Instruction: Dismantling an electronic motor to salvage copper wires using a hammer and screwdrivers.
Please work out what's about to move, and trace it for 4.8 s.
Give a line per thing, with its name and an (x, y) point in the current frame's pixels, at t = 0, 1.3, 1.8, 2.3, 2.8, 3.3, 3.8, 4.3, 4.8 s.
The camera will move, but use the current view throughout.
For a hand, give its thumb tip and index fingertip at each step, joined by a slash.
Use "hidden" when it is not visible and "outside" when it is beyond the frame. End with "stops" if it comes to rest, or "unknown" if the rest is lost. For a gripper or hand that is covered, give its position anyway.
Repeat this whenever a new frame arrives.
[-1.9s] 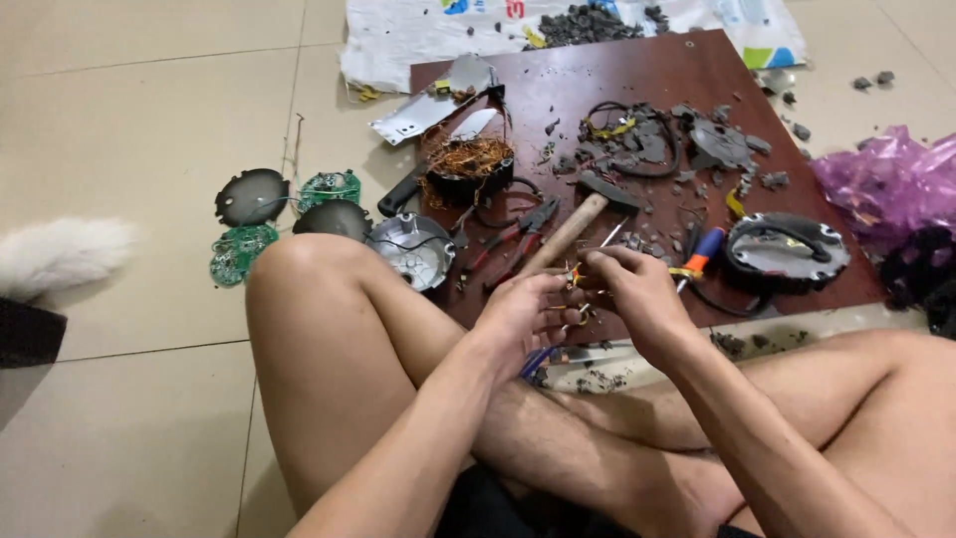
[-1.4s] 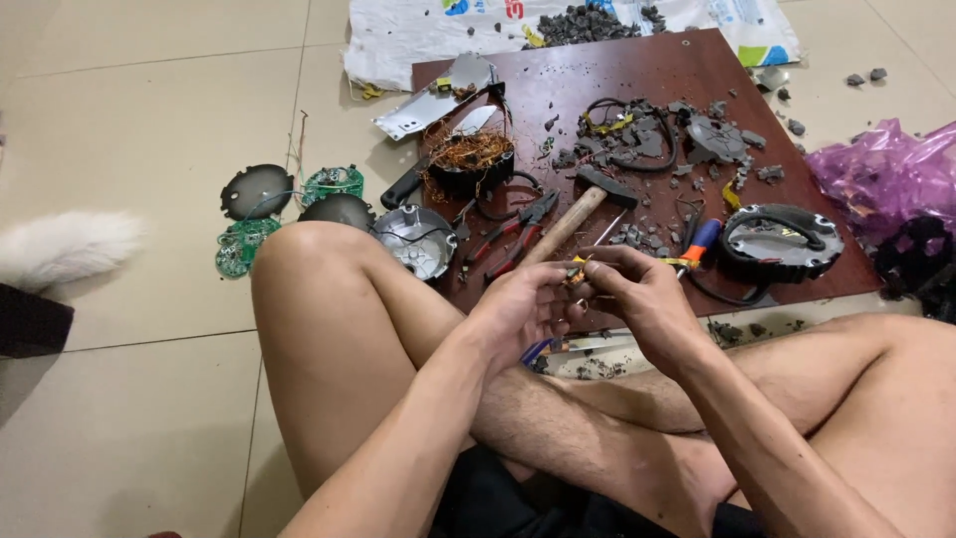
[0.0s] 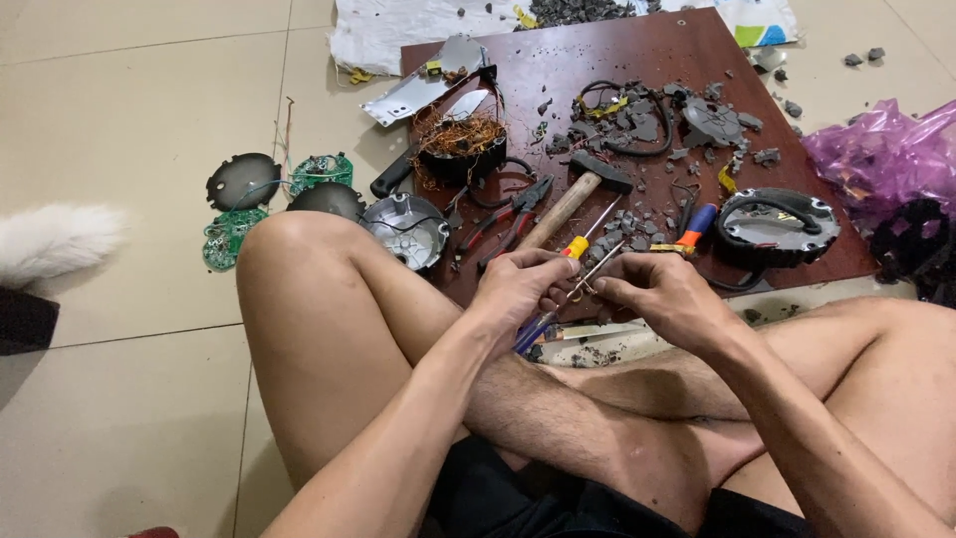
small ring core wound with copper wire: (577, 282) (576, 279) (584, 288) (554, 262) (551, 269) (577, 272) (587, 284) stops
left hand: (576, 270)/(570, 267) (572, 265)/(563, 266) (588, 275)/(579, 278) (552, 245)/(545, 255) (550, 251)/(547, 259) (574, 263)/(563, 260) (584, 278)/(579, 270) (583, 292)/(582, 261) (589, 307)/(587, 276)
right hand: (601, 286)/(599, 291) (598, 274)/(598, 275) (598, 270)/(595, 280) (604, 256)/(607, 260) (540, 123)/(545, 152) (583, 266)/(577, 249) (602, 275)/(594, 275) (596, 291)/(595, 284) (600, 300)/(591, 300)

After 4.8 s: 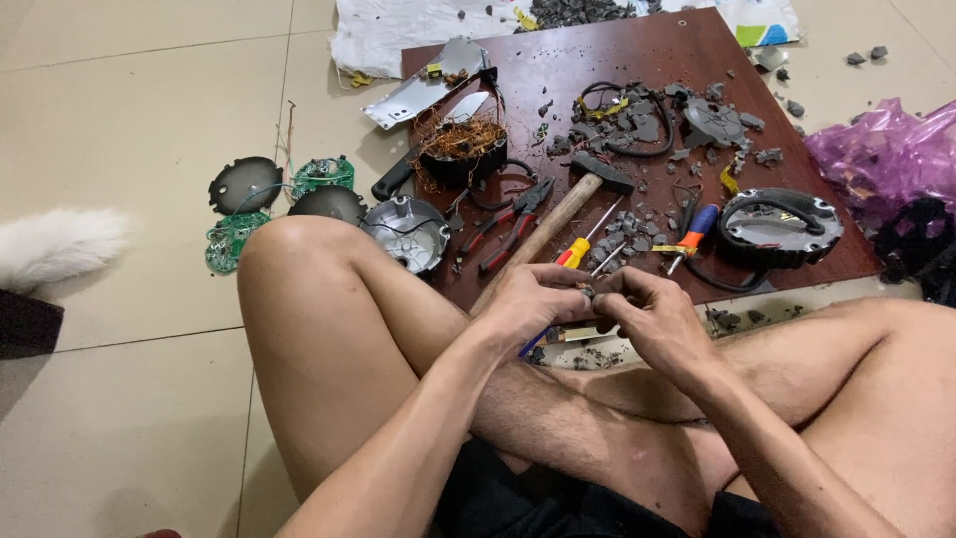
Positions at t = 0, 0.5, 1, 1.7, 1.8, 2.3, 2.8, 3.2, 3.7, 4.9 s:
small ring core wound with copper wire: (587, 293) (583, 290) (589, 291) (603, 296) (601, 294) (602, 290) (594, 291) (596, 289) (577, 287) (572, 278)
left hand: (589, 310)/(587, 279) (584, 299)/(577, 272) (582, 296)/(583, 279) (596, 288)/(586, 281) (599, 295)/(587, 288) (598, 309)/(593, 290) (591, 311)/(592, 284) (598, 308)/(590, 287) (568, 293)/(579, 273) (576, 270)/(566, 263)
right hand: (600, 303)/(592, 303) (597, 315)/(587, 313) (607, 300)/(601, 287) (614, 291)/(608, 287) (608, 293)/(604, 289) (619, 281)/(614, 280) (607, 282)/(604, 275) (603, 287)/(602, 284) (611, 272)/(604, 282) (635, 271)/(631, 274)

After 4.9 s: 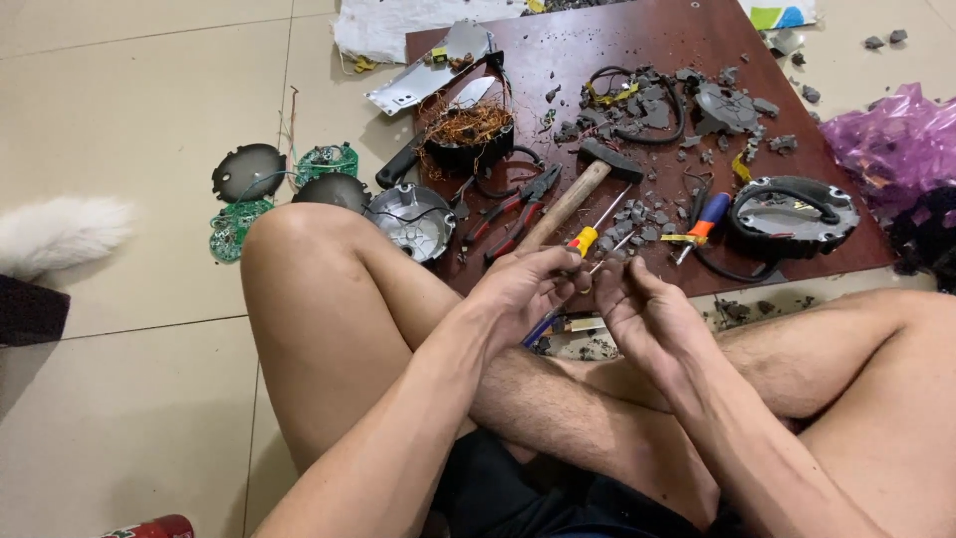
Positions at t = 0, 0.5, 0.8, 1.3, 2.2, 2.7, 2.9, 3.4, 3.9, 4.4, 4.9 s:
small ring core wound with copper wire: (577, 269) (579, 274) (572, 264) (572, 289) (578, 268) (582, 280) (580, 273) (580, 275) (591, 278) (576, 271) (580, 279)
left hand: (580, 260)/(570, 253) (583, 268)/(573, 258) (562, 251)/(565, 253) (572, 275)/(569, 270) (571, 255)/(570, 262) (591, 273)/(580, 267) (585, 271)/(590, 269) (566, 273)/(580, 269) (599, 275)/(591, 271) (562, 262)/(593, 268) (593, 271)/(582, 271)
right hand: (640, 261)/(636, 265) (644, 252)/(639, 258) (640, 247)/(637, 256) (584, 288)/(597, 294) (617, 283)/(618, 294) (623, 274)/(620, 285) (630, 265)/(639, 278) (639, 257)/(657, 271) (668, 248)/(686, 268) (671, 246)/(677, 262) (676, 234)/(680, 259)

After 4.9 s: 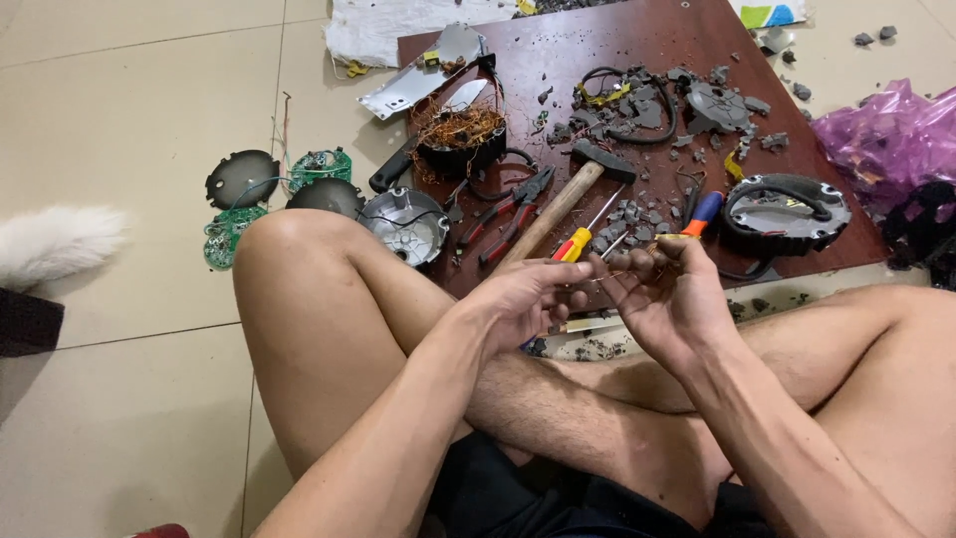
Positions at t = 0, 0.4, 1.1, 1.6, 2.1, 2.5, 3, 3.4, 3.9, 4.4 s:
small ring core wound with copper wire: (575, 279) (574, 275) (557, 276) (562, 275) (565, 277) (554, 275) (567, 285) (550, 273) stops
left hand: (588, 271)/(578, 272) (571, 275)/(576, 269) (552, 260)/(563, 260) (567, 259)/(562, 258) (554, 270)/(560, 263) (563, 263)/(561, 260) (570, 279)/(562, 274) (547, 262)/(556, 260) (539, 269)/(553, 255) (547, 267)/(564, 255)
right hand: (670, 234)/(674, 258) (686, 230)/(690, 252) (706, 226)/(709, 248) (611, 252)/(625, 244) (583, 284)/(589, 302) (598, 265)/(601, 286) (599, 263)/(596, 279) (606, 257)/(607, 273) (612, 259)/(615, 269) (618, 266)/(617, 277)

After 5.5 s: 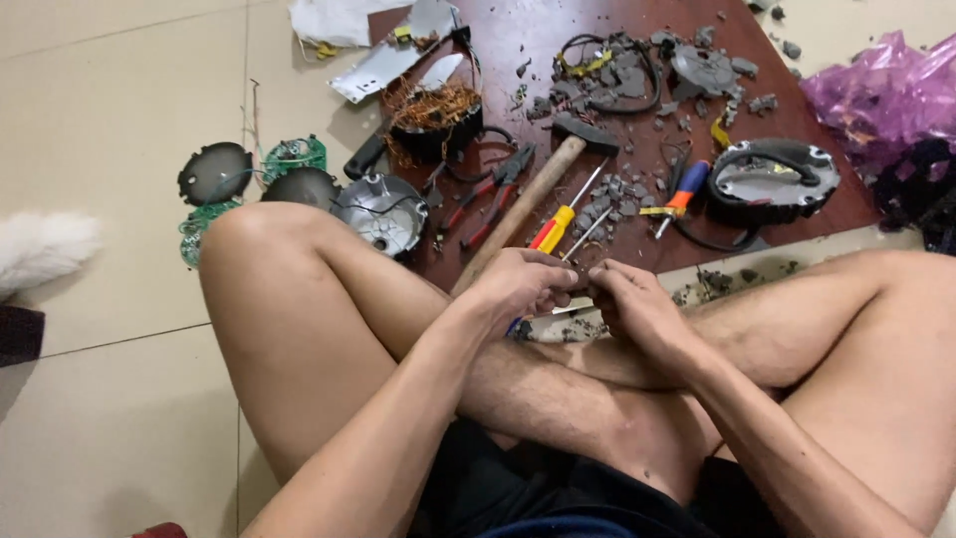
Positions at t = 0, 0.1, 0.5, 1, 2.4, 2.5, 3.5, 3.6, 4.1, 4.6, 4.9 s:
small ring core wound with copper wire: (578, 279) (574, 290) (585, 285) (579, 282) (599, 301) (590, 297) (577, 277) (578, 279) (574, 283) (578, 284) (570, 281)
left hand: (571, 281)/(564, 272) (575, 291)/(567, 281) (588, 284)/(575, 276) (583, 271)/(580, 270) (602, 301)/(591, 289) (597, 288)/(583, 282) (575, 270)/(561, 257) (580, 274)/(570, 264) (575, 284)/(563, 272) (576, 285)/(570, 268) (569, 271)/(559, 263)
right hand: (593, 272)/(596, 296) (593, 268)/(607, 296) (601, 262)/(612, 277) (618, 249)/(635, 258) (631, 248)/(656, 272) (633, 247)/(658, 273) (560, 288)/(577, 290) (554, 294)/(573, 293) (574, 292)/(582, 286) (568, 300)/(572, 299) (562, 289)/(570, 306)

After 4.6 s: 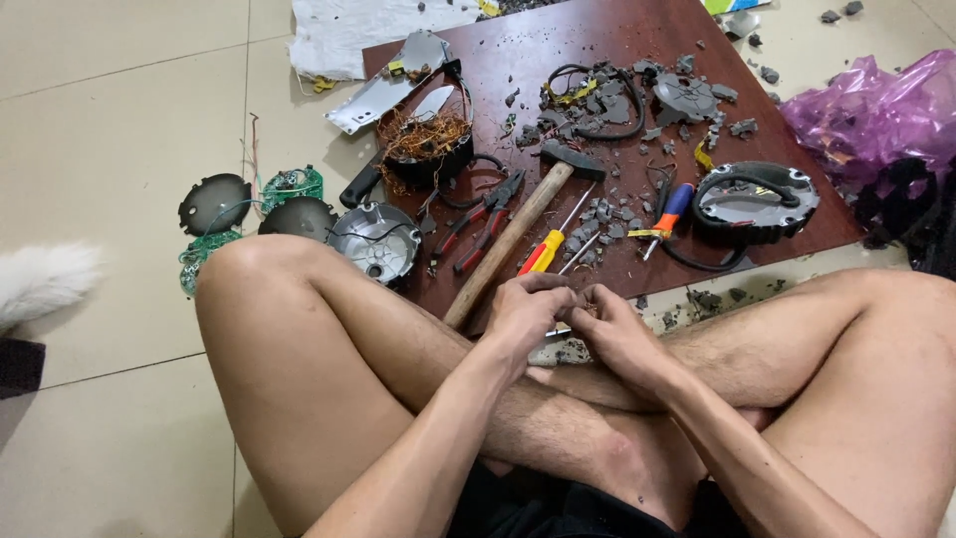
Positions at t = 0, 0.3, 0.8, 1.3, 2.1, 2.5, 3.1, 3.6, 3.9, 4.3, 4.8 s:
small ring core wound with copper wire: (577, 302) (568, 298) (564, 295) (553, 283) (544, 278) (559, 298) (551, 281) (574, 298) (561, 293) (562, 283) (535, 284)
left hand: (575, 303)/(569, 285) (568, 289)/(557, 280) (569, 286)/(565, 287) (553, 278)/(540, 279) (546, 271)/(536, 270) (566, 289)/(563, 292) (549, 277)/(543, 274) (575, 301)/(570, 298) (565, 288)/(565, 283) (560, 282)/(553, 271) (538, 275)/(540, 269)
right hand: (567, 317)/(571, 317) (561, 307)/(568, 324) (562, 300)/(577, 322) (592, 296)/(598, 314) (574, 292)/(574, 312) (616, 264)/(625, 282) (623, 250)/(625, 271) (618, 258)/(635, 285) (623, 259)/(642, 284) (642, 254)/(659, 284) (561, 316)/(564, 309)

